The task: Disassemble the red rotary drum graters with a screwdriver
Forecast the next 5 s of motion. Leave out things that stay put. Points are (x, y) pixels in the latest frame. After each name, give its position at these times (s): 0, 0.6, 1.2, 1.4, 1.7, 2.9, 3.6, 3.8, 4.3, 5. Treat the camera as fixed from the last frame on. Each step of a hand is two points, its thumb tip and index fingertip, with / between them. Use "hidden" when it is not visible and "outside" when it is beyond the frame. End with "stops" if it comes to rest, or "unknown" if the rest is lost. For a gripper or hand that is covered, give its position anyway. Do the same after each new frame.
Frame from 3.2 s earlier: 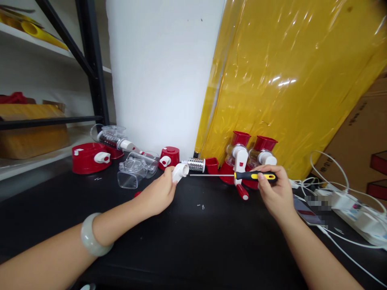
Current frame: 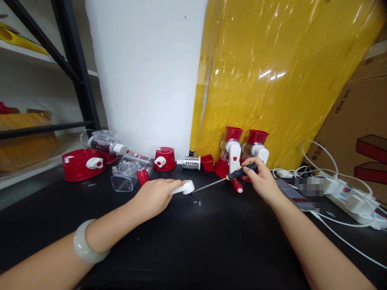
black and yellow screwdriver: (232, 176) (217, 182) (205, 192) stops
white crank arm with red grip: (178, 189) (175, 181) (182, 186) (187, 191) (188, 192) (181, 188) (167, 178) (169, 173) (174, 176) (170, 169)
left hand: (170, 193)/(184, 184) (173, 185)/(180, 171) (180, 190)/(185, 174) (184, 196)/(192, 179) (186, 197)/(192, 181) (179, 194)/(185, 183) (168, 168)/(174, 156) (172, 175)/(175, 159) (178, 184)/(175, 172) (173, 174)/(170, 160)
right hand: (242, 167)/(244, 165) (228, 184)/(229, 177) (208, 194)/(205, 190) (202, 197)/(201, 197) (202, 198)/(200, 199) (204, 198)/(202, 198) (178, 158)/(183, 165) (176, 161)/(179, 172) (179, 172)/(184, 181) (203, 150)/(207, 161)

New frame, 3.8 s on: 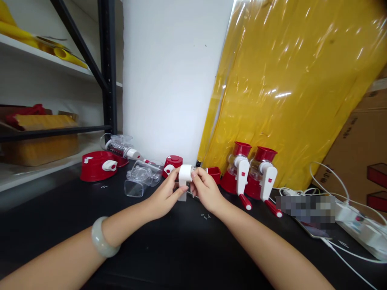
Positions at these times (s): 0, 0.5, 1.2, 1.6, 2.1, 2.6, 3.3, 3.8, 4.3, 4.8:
white crank arm with red grip: (184, 182) (188, 186) (183, 178) (185, 181) (187, 183) (188, 187) (186, 192) (185, 198) (185, 201) (184, 202)
white crank cover plate: hidden hidden (228, 172) (213, 185) (214, 190) stops
small red latch: hidden hidden hidden (181, 171) (185, 175) (189, 183) (187, 177) (189, 181) stops
left hand: (187, 185)/(189, 169) (190, 194)/(189, 182) (186, 183)/(183, 169) (185, 176)/(186, 165) (189, 181)/(192, 172) (191, 190)/(191, 171) (187, 180)/(191, 175) (189, 184)/(195, 181) (190, 188)/(197, 186) (191, 188)/(198, 188)
right hand: (191, 171)/(192, 182) (193, 182)/(196, 191) (217, 163)/(220, 174) (208, 182)/(210, 187) (204, 178)/(202, 180) (192, 188)/(189, 188) (195, 185)/(191, 184) (192, 188)/(192, 189) (191, 192)/(191, 192) (192, 193)/(190, 193)

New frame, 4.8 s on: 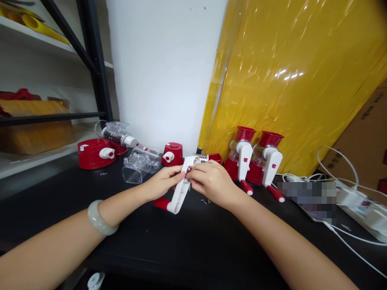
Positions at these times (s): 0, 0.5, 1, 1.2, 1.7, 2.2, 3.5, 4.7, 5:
white crank arm with red grip: (181, 188) (176, 180) (175, 182) (175, 183) (176, 185) (175, 184) (174, 191) (174, 201) (175, 200)
small red latch: (188, 170) (183, 166) (183, 170) (183, 170) (185, 173) (184, 172) (184, 181) stops
small metal spring: hidden hidden (200, 217) (200, 216) (189, 210) (179, 205) hidden hidden hidden
left hand: (188, 174)/(196, 174) (186, 167)/(189, 167) (185, 166)/(189, 168) (186, 167)/(189, 168) (187, 172)/(190, 172) (186, 170)/(189, 170) (188, 173)/(192, 177) (189, 186)/(195, 188) (184, 185)/(191, 180)
right hand: (189, 179)/(188, 179) (188, 218)/(188, 207) (199, 206)/(199, 207) (201, 232)/(201, 212) (188, 214)/(195, 202) (185, 205)/(181, 199) (189, 180)/(190, 182) (187, 195)/(184, 180) (188, 193)/(184, 176)

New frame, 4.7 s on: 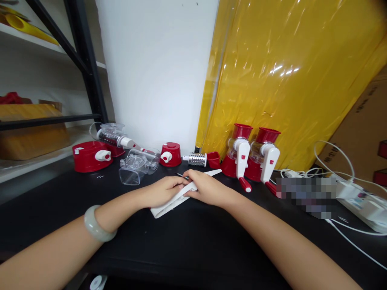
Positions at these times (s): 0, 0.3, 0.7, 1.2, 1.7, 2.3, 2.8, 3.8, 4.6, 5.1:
white crank arm with red grip: (173, 201) (174, 200) (173, 200) (172, 198) (174, 195) (172, 184) (166, 170) (152, 186) (155, 188) (155, 188)
white crank cover plate: (212, 172) (212, 172) (212, 172) (212, 172) (212, 172) (212, 172) (198, 176) (160, 184) (156, 189) (156, 189)
small red latch: (182, 183) (182, 183) (179, 185) (180, 175) (187, 173) (201, 192) stops
left hand: (187, 186)/(194, 188) (182, 185)/(190, 180) (179, 184)/(184, 186) (176, 174)/(182, 171) (185, 178)/(186, 169) (170, 187)/(172, 176) (167, 177)/(164, 167) (160, 163)/(159, 164) (164, 165)/(163, 166) (167, 168)/(164, 169)
right hand: (186, 195)/(182, 180) (187, 193)/(182, 176) (186, 194)/(180, 175) (186, 191)/(183, 176) (192, 176)/(190, 177) (207, 195)/(208, 193) (198, 174)/(204, 174) (163, 193)/(166, 191) unknown

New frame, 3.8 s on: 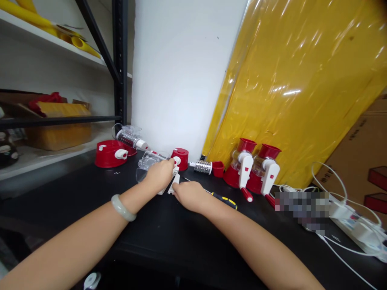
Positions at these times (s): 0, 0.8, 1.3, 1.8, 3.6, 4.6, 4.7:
red food pusher: (247, 146) (247, 146) (247, 146) hidden hidden (220, 178) (220, 171)
left hand: (173, 166)/(171, 167) (177, 168)/(174, 168) (179, 171)/(175, 171) (179, 172)/(176, 172) (182, 176)/(177, 176) stops

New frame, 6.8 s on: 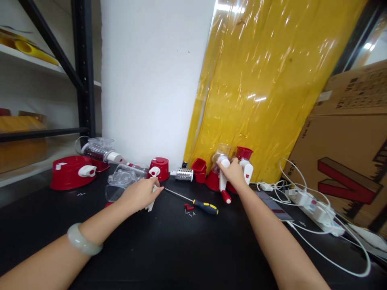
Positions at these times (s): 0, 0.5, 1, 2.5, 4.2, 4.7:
red rotary drum grater: (218, 171) (218, 170) (219, 173) (179, 177) (180, 167) (194, 180)
left hand: (161, 187)/(158, 188) (162, 187)/(158, 188) (162, 187)/(158, 188) (168, 166)/(167, 143) (169, 154)/(173, 151) unknown
right hand: (219, 162)/(230, 162) (215, 159)/(228, 158) (218, 161)/(231, 160) (198, 155)/(192, 148) (227, 159)/(222, 158) (188, 170)/(192, 142)

